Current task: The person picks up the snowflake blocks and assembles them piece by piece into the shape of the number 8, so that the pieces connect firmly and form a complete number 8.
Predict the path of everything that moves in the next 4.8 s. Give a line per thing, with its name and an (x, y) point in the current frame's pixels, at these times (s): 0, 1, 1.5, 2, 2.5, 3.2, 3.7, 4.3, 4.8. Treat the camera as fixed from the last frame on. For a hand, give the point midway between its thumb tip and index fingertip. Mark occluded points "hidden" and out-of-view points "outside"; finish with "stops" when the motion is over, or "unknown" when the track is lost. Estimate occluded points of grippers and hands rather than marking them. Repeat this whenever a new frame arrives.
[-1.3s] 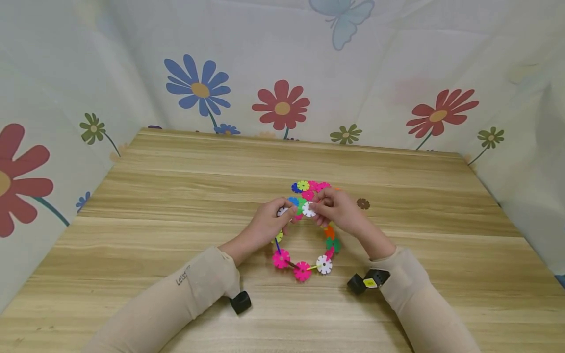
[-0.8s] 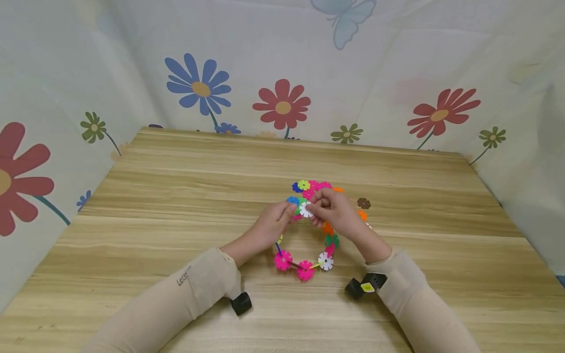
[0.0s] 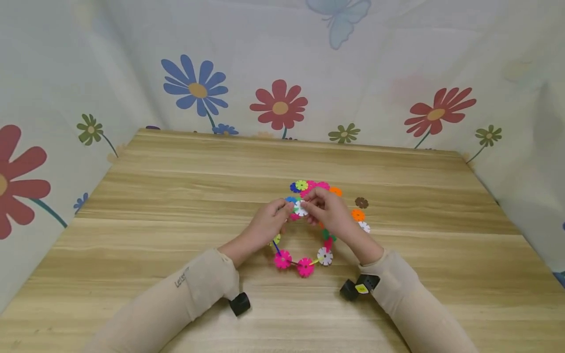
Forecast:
white snowflake block: (300, 208) (295, 211) (294, 211) (293, 211) (293, 212) (291, 212) (291, 211) (291, 211) (285, 208)
green snowflake block: hidden hidden (334, 202) (334, 202) (335, 202) (311, 203) (302, 207) (299, 210) (296, 209)
right hand: (297, 204) (309, 193) (326, 195) (329, 199) (331, 198) (310, 203) (302, 212) stops

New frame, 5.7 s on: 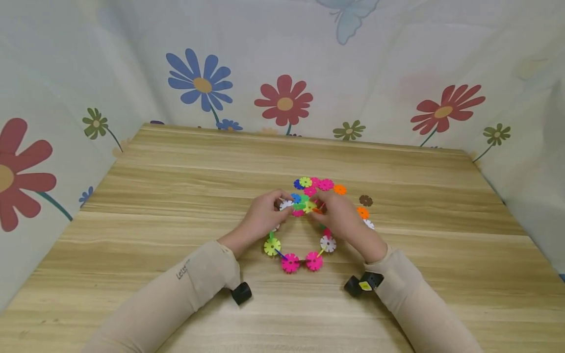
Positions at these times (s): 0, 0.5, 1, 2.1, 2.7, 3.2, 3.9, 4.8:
multicolored snowflake block assembly: (300, 235) (301, 236) (302, 236) (302, 237) (301, 238) (299, 238) (288, 227) (280, 222)
green snowflake block: (298, 206) (298, 207) (298, 206) (297, 207) (293, 208) (292, 207) (282, 199) (273, 199)
left hand: (288, 204) (288, 206) (287, 206) (288, 207) (290, 208) (288, 206) (279, 198) (270, 192)
right hand: (303, 208) (303, 207) (304, 207) (304, 207) (297, 208) (295, 206) (311, 197) (314, 200)

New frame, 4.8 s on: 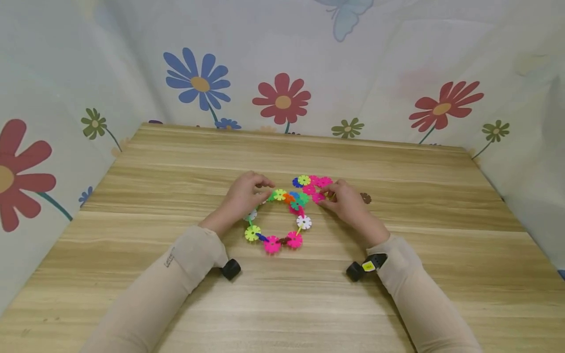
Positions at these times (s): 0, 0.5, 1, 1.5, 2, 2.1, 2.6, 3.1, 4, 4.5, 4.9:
multicolored snowflake block assembly: (278, 221) (281, 222) (276, 221) (276, 222) (269, 211) (269, 210) (266, 206) (268, 206) (258, 214) (256, 212) (255, 210)
white snowflake block: hidden hidden (260, 199) (260, 200) (255, 192) (256, 191) (253, 189) (256, 188) (237, 201) (235, 199) (232, 197)
green snowflake block: (271, 197) (271, 197) (270, 197) (270, 197) (265, 190) (265, 189) (263, 185) (266, 185) (246, 195) (243, 193) (240, 191)
pink snowflake block: (318, 198) (318, 198) (318, 198) (319, 199) (318, 199) (317, 198) (298, 216) (293, 220) (292, 215) (293, 209) (293, 209)
left hand: (269, 191) (289, 210) (294, 232) (291, 240) (282, 227) (281, 225) (278, 221) (281, 222) (285, 215) (282, 216) (280, 214)
right hand: (312, 198) (313, 197) (313, 198) (315, 199) (314, 197) (313, 198) (294, 217) (289, 220) (289, 213) (304, 202) (299, 200)

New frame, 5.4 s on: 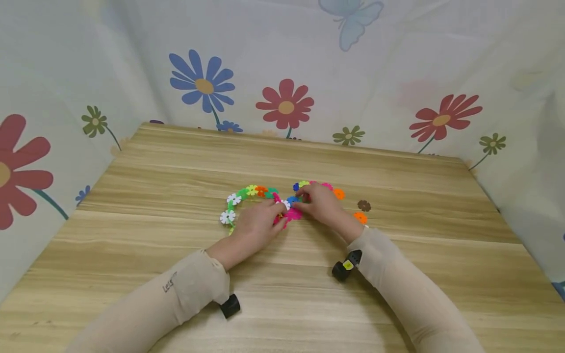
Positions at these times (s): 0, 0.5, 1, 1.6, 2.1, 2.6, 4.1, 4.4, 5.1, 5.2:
light blue snowflake block: (292, 201) (295, 201) (301, 204) (298, 209) (295, 212) (294, 214) stops
right hand: (288, 200) (291, 199) (298, 205) (295, 208) (291, 210) (291, 211) (316, 197) (323, 200) stops

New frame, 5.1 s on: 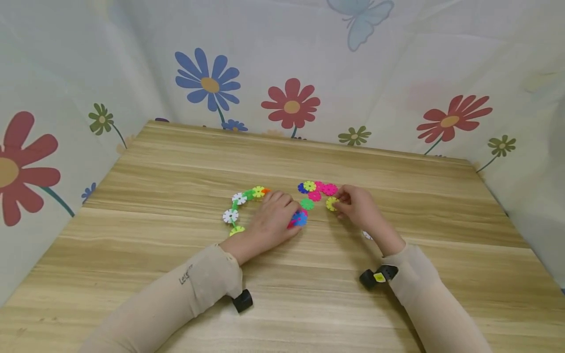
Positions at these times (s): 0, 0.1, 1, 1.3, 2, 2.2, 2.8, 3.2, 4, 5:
multicolored snowflake block assembly: (261, 216) (262, 216) (262, 216) (262, 218) (255, 218) (252, 218) stops
white snowflake block: (239, 198) (239, 198) (240, 199) (240, 200) (231, 201) (229, 201) (228, 201) (228, 201) stops
green snowflake block: (249, 194) (249, 195) (250, 195) (249, 196) (241, 196) (238, 196) stops
yellow snowflake block: (332, 203) (331, 204) (311, 219) (310, 219) (305, 217) (303, 216) stops
pink snowflake block: (315, 195) (315, 195) (315, 195) (315, 195) (315, 195) (315, 195) hidden hidden (313, 213) (310, 214)
right hand: (327, 202) (326, 204) (307, 222) (306, 220) (302, 217) (303, 213) (296, 212) (296, 213) (307, 208) (305, 210)

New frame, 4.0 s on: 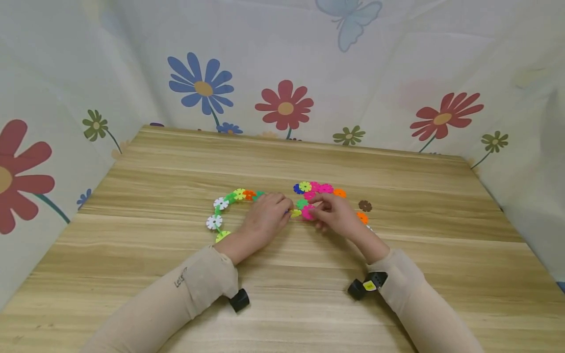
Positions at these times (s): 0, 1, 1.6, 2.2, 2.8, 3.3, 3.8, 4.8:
multicolored snowflake block assembly: (245, 220) (244, 220) (246, 222) (256, 242) (277, 265) (277, 266) (283, 267) (287, 275)
white snowflake block: (221, 203) (218, 205) (220, 207) (233, 243) (246, 280) (247, 284) (253, 287) (263, 302)
green snowflake block: (230, 198) (228, 199) (229, 201) (229, 226) (238, 249) (246, 270) (252, 274) (259, 288)
left hand: (286, 212) (288, 212) (289, 212) (295, 216) (296, 220) (292, 201) (289, 203) (288, 209)

